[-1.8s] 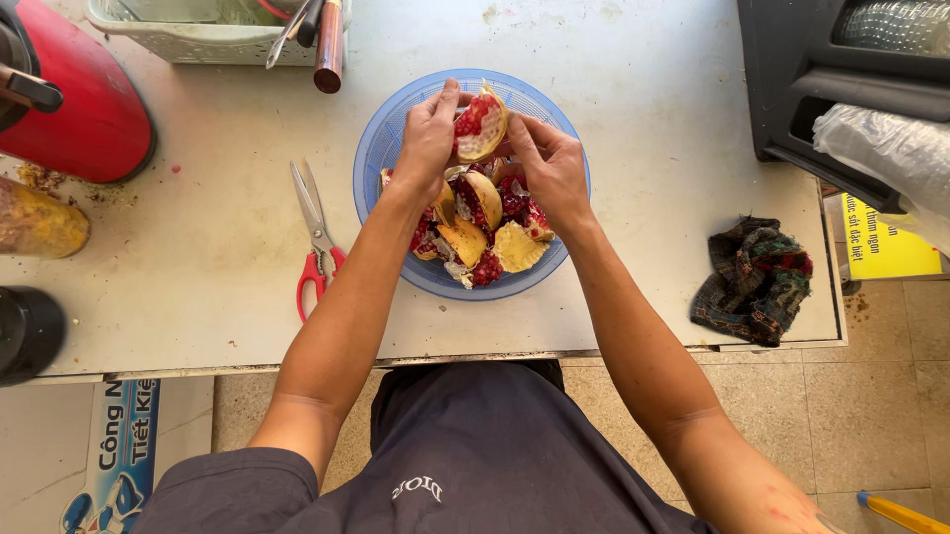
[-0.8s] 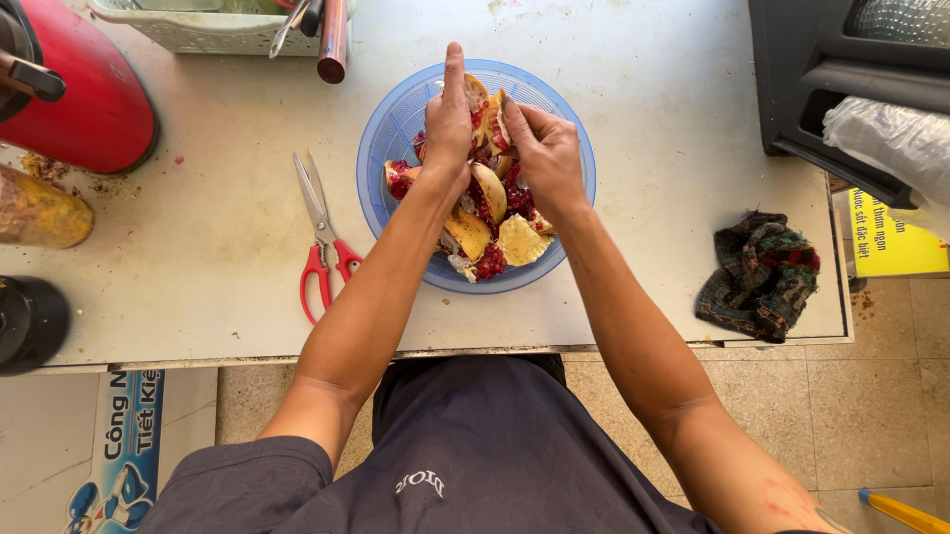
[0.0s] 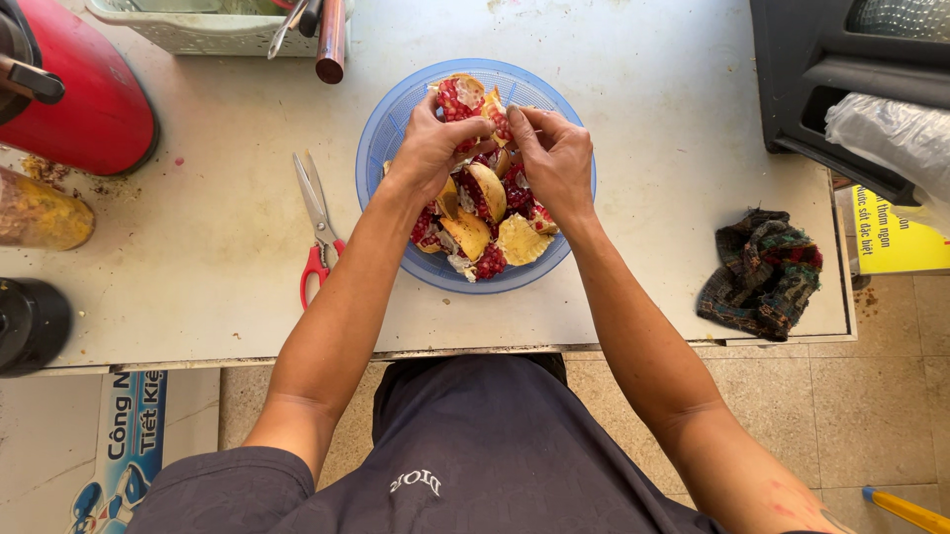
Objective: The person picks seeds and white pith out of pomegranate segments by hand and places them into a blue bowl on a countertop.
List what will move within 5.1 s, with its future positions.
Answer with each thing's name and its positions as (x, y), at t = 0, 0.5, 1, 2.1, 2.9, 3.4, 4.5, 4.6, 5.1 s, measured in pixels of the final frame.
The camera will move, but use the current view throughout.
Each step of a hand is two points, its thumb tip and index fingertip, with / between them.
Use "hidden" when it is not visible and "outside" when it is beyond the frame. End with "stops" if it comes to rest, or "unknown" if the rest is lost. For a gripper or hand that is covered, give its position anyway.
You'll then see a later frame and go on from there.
pomegranate segment with red seeds: (465, 104) (468, 106) (467, 109) (475, 119) (473, 113) (466, 105) (487, 122) (487, 122) (481, 117)
small yellow rind piece: hidden hidden hidden hidden hidden (519, 114) (613, 143) stops
left hand: (492, 121)/(473, 91) (489, 123)/(472, 96) (484, 132)/(470, 102) (493, 143)/(478, 110) (496, 116)/(479, 83) (493, 133)/(481, 104) (475, 69)/(481, 120) (477, 71)/(485, 121) (483, 80)/(489, 103)
right hand: (511, 114)/(510, 112) (503, 112)/(498, 83) (518, 123)/(515, 110) (503, 136)/(504, 103) (512, 144)/(508, 105) (527, 120)/(526, 103) (500, 105)/(492, 121) (506, 105)/(494, 126) (523, 104)/(522, 91)

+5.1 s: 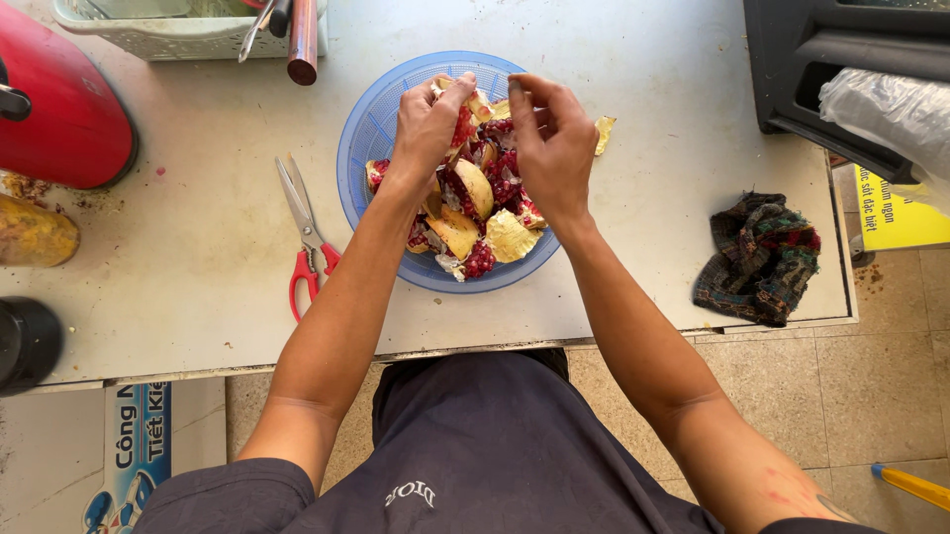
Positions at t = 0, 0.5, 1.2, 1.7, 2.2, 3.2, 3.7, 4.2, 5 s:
pomegranate segment with red seeds: (466, 114) (469, 122) (469, 117) (478, 128) (481, 129) (489, 117) (506, 144) (494, 130) (485, 128)
long pointed yellow rind piece: hidden hidden hidden hidden hidden (526, 93) (579, 92) (602, 100) (602, 100)
left hand: (466, 76)/(474, 99) (470, 85)/(477, 110) (471, 84)/(473, 116) (473, 72)/(491, 101) (484, 89)/(487, 45) (500, 132)/(497, 90) (502, 163)/(524, 102) (511, 165)/(508, 67) (504, 146)/(497, 121)
right hand: (507, 99)/(505, 85) (494, 114)/(492, 96) (506, 133)/(496, 106) (508, 107)/(498, 109) (596, 91)/(599, 83) (534, 86)/(523, 90) (603, 86)/(589, 99) (531, 113)/(526, 107) (510, 104)/(500, 111)

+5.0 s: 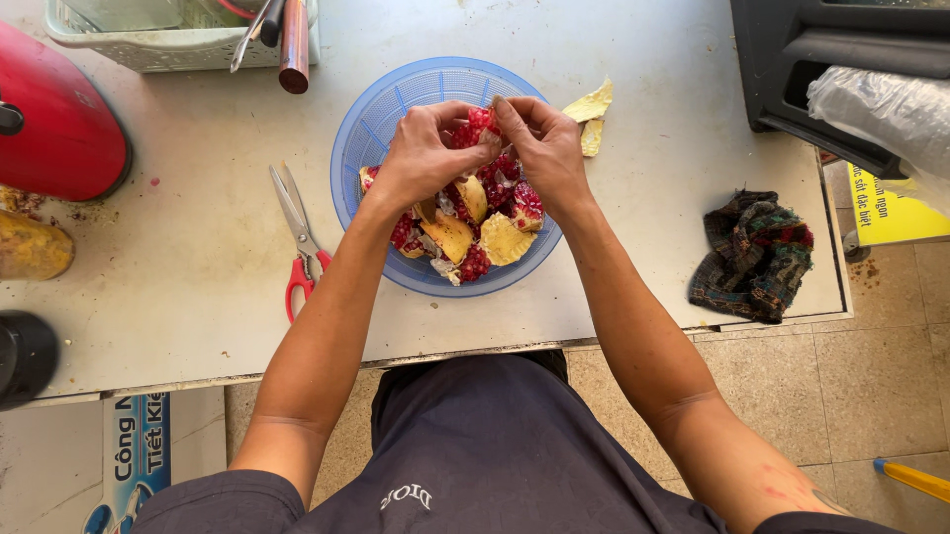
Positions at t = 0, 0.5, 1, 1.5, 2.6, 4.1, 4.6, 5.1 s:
pomegranate segment with red seeds: (475, 129) (453, 131) (444, 130) (459, 137) (456, 136) (443, 117) (452, 110) (447, 104)
left hand: (495, 146)/(488, 122) (468, 157)/(467, 124) (461, 154)/(453, 118) (479, 153)/(476, 124) (487, 154)/(472, 111) (428, 93)/(442, 97) (454, 89)/(450, 81) (434, 77)/(440, 76)
right hand: (499, 105)/(490, 112) (487, 124)/(482, 111) (506, 130)/(490, 117) (478, 130)/(481, 118) (493, 129)/(485, 112) (503, 111)/(504, 110) (470, 126)/(470, 117) (498, 115)/(501, 110)

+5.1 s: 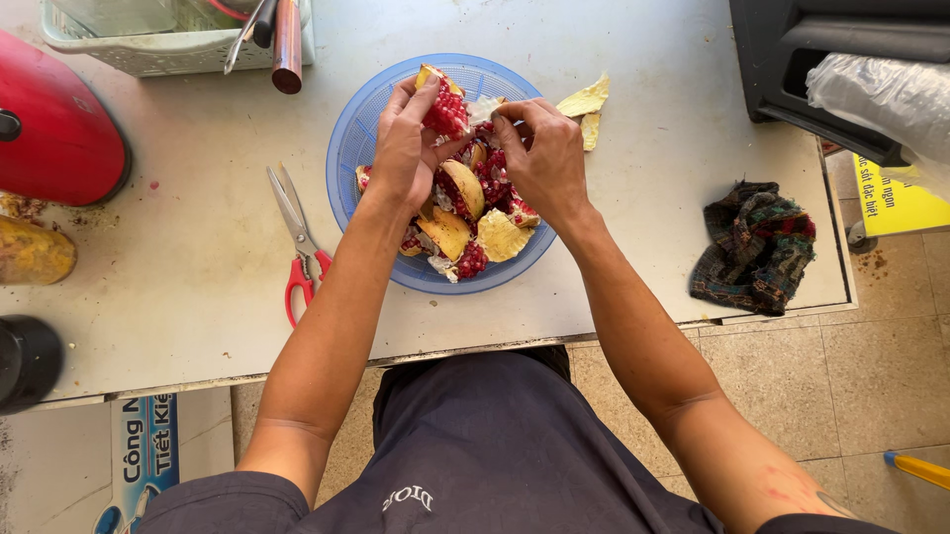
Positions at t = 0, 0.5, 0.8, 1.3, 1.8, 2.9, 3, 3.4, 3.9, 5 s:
pomegranate segment with red seeds: (444, 105) (452, 106) (452, 107) (470, 111) (486, 121) (469, 123) (469, 124) (465, 125) (466, 125) (480, 120)
left hand: (431, 78)/(437, 77) (442, 84)/(443, 80) (430, 84)/(444, 87) (482, 120)/(463, 90) (485, 133)/(485, 94) (471, 123)/(471, 96) (478, 130)/(471, 98) (471, 125)/(477, 110) (483, 139)/(475, 100) (484, 138)/(470, 87)
right hand: (495, 116)/(498, 111) (481, 128)/(480, 120) (513, 114)/(510, 111) (565, 112)/(563, 101) (515, 90)/(498, 111) (492, 118)/(485, 101) (491, 119)/(485, 104) (558, 100)/(555, 86) (487, 113)/(484, 117) (514, 106)/(496, 116)

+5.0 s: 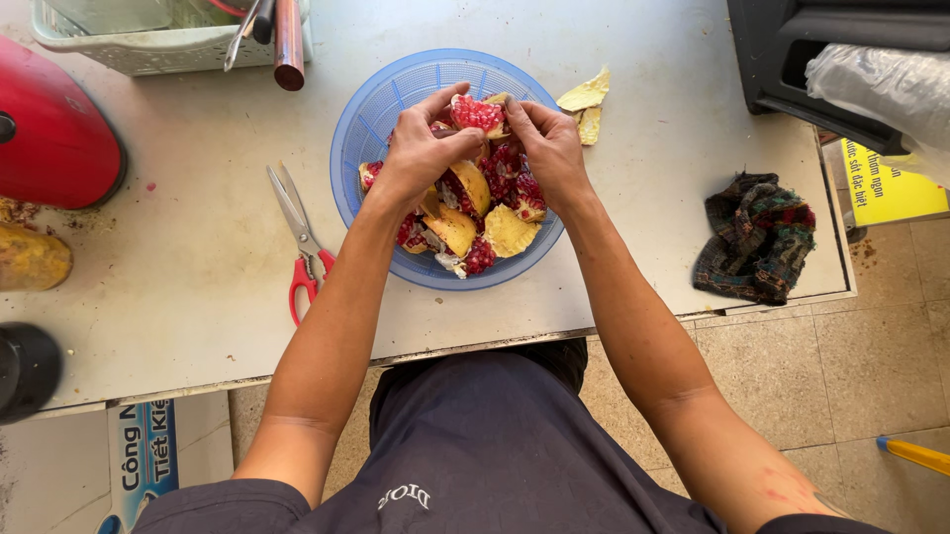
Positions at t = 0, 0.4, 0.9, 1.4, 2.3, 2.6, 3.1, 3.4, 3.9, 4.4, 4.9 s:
pomegranate segment with red seeds: (477, 116) (484, 113) (482, 115) (481, 108) (489, 117) (496, 125) (495, 128) (484, 123) (486, 122) (481, 126) (478, 125)
left hand: (480, 133)/(466, 82) (479, 132)/(469, 75) (478, 137)/(474, 79) (482, 123)/(478, 87) (482, 133)/(480, 83) (486, 138)/(489, 91) (483, 141)/(495, 95) (464, 115)/(477, 107) (480, 132)/(478, 101) (472, 122)/(477, 97) (474, 121)/(477, 93)
right hand: (510, 101)/(492, 111) (516, 100)/(500, 118) (504, 110)/(496, 121) (498, 119)/(494, 106) (510, 108)/(495, 113) (507, 107)/(500, 128) (511, 106)/(501, 123) (512, 104)/(503, 105) (507, 111)/(495, 97) (508, 106)/(491, 114) (494, 118)/(488, 119)

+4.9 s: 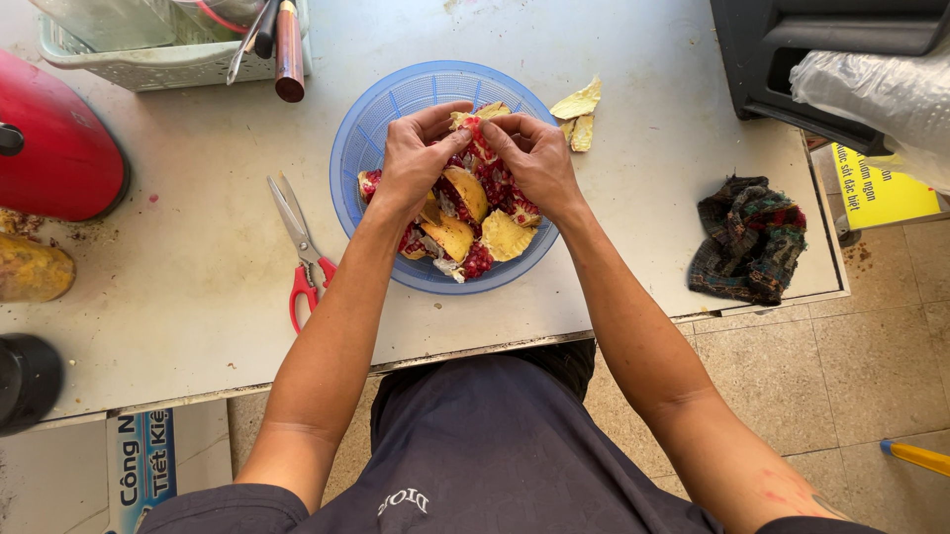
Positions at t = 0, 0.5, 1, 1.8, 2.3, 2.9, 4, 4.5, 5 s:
right hand: (488, 127)/(482, 128) (504, 117)/(489, 114) (506, 118)/(493, 112) (491, 122)/(484, 116) (492, 123)/(480, 123) (502, 121)/(487, 122) (486, 130)/(481, 117) (487, 134)/(479, 118) (492, 126)/(482, 119)

